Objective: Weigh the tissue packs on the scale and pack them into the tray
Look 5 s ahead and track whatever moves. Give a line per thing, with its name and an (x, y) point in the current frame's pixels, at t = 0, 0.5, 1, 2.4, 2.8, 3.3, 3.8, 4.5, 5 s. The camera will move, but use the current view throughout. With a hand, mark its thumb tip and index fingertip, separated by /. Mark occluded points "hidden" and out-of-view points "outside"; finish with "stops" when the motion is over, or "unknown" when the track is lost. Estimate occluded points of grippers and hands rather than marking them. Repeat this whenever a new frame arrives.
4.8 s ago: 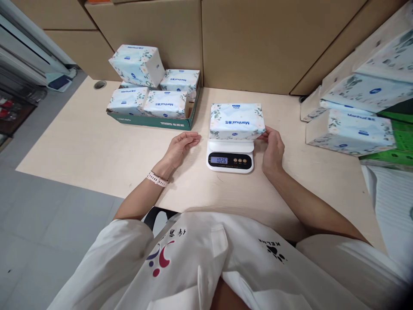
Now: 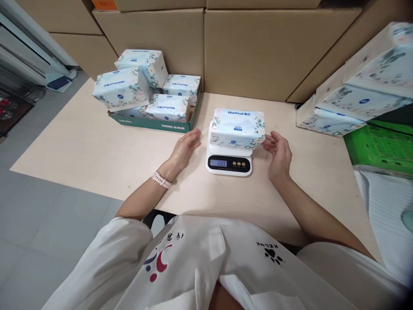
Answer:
blue floral tissue pack: (237, 128) (237, 128) (237, 128) (237, 128) (237, 128) (240, 129) (187, 60) (184, 70) (184, 70)
left hand: (197, 135)/(199, 130) (197, 135)/(200, 131) (198, 137)/(200, 132) (199, 138)/(201, 133) (198, 137)/(200, 133) (216, 137)/(220, 128) (156, 66)/(159, 44) (191, 78)/(178, 51) unknown
right hand: (282, 137)/(270, 133) (281, 138)/(269, 135) (282, 138)/(270, 134) (281, 138)/(271, 134) (279, 139)/(268, 135) (263, 144)/(255, 131) (204, 94)/(210, 68) (244, 72)/(260, 42) unknown

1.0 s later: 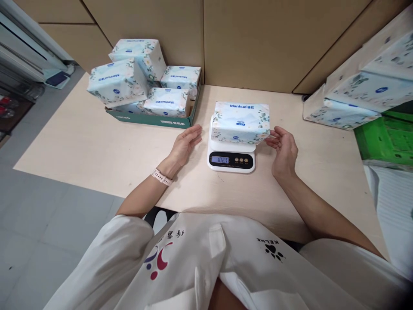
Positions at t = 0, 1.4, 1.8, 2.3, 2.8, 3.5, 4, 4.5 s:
blue floral tissue pack: (241, 122) (241, 122) (241, 122) (242, 124) (184, 49) (182, 60) stops
blue floral tissue pack: (392, 46) (392, 46) (392, 46) (392, 46) (392, 46) (392, 46) (392, 46) (344, 58)
left hand: (198, 133)/(201, 127) (200, 134)/(201, 129) (198, 133)/(201, 129) (217, 133)/(221, 123) (150, 56)/(153, 31) (190, 70)/(175, 39) unknown
right hand: (287, 133)/(274, 129) (286, 132)/(275, 129) (284, 133)/(272, 129) (267, 139)/(258, 125) (204, 86)/(210, 57) (247, 61)/(265, 26) unknown

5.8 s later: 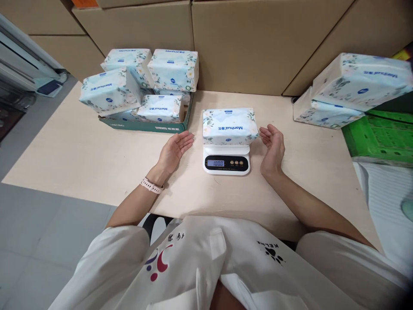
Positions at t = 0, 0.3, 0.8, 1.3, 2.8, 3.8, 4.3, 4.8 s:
blue floral tissue pack: (230, 126) (230, 126) (230, 126) (230, 126) (216, 121) (154, 92) stops
blue floral tissue pack: (363, 83) (363, 83) (363, 83) (363, 83) (363, 83) (363, 83) (363, 83) (323, 79)
left hand: (179, 132)/(190, 133) (179, 132)/(190, 134) (178, 132)/(191, 133) (179, 131)/(192, 134) (189, 136)/(196, 120) (160, 110)/(144, 91) (303, 65)/(315, 83) (293, 72)/(303, 87)
right hand: (279, 132)/(267, 126) (278, 132)/(264, 126) (275, 132)/(258, 130) (274, 133)/(257, 131) (244, 141)/(236, 130) (378, 91)/(407, 75) (389, 107)/(365, 80) (354, 85)/(343, 79)

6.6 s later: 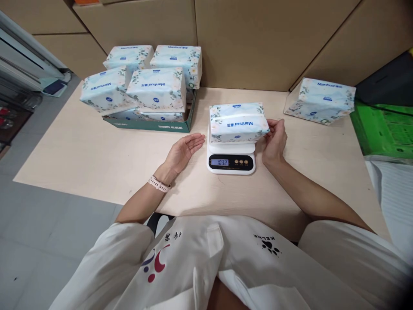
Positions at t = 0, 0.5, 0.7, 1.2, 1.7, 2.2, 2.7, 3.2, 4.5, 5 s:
blue floral tissue pack: (238, 123) (238, 123) (238, 123) (238, 123) (238, 123) (238, 123) (238, 123) (227, 116) (163, 32) (163, 32)
blue floral tissue pack: (320, 102) (320, 102) (320, 102) (320, 102) (320, 102) (320, 102) (320, 102) (320, 102) (320, 102) (323, 87)
left hand: (192, 136)/(200, 136) (193, 136)/(201, 136) (193, 136)/(200, 136) (193, 137)/(200, 136) (194, 137)/(200, 137) (199, 139)/(199, 134) (196, 138)/(196, 130) (212, 142)/(199, 105) (291, 68)/(283, 67) (302, 71)/(301, 69)
right hand: (285, 117)/(262, 122) (283, 117)/(260, 123) (282, 117)/(259, 123) (281, 116)/(259, 124) (281, 117)/(260, 125) (290, 118)/(263, 129) (289, 121)/(264, 128) (249, 133)/(244, 114) (367, 107)/(372, 99) unknown

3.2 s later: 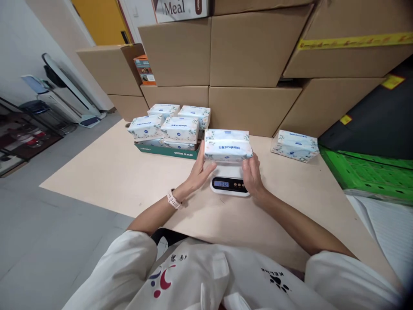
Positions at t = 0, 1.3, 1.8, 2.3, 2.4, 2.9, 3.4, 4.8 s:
blue floral tissue pack: (228, 146) (194, 100) stops
blue floral tissue pack: (295, 146) (295, 146) (282, 136) (232, 148) stops
left hand: (217, 161)/(209, 138) (268, 123)/(265, 122) (276, 125)/(277, 124) unknown
right hand: (244, 159)/(240, 147) (330, 151)/(334, 146) unknown

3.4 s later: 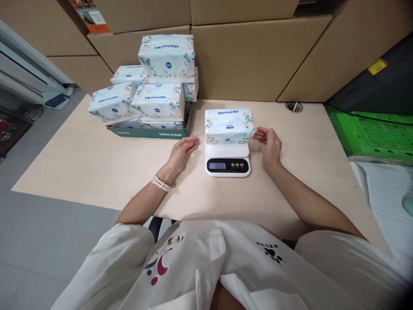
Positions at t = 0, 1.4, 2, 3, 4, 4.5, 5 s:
blue floral tissue pack: (112, 102) (112, 102) (112, 102) (112, 102) (115, 133) (149, 148) (229, 137)
blue floral tissue pack: (229, 127) (229, 127) (198, 86) (150, 77) stops
left hand: (194, 143)/(196, 140) (194, 138)/(196, 135) (186, 113)/(180, 92) unknown

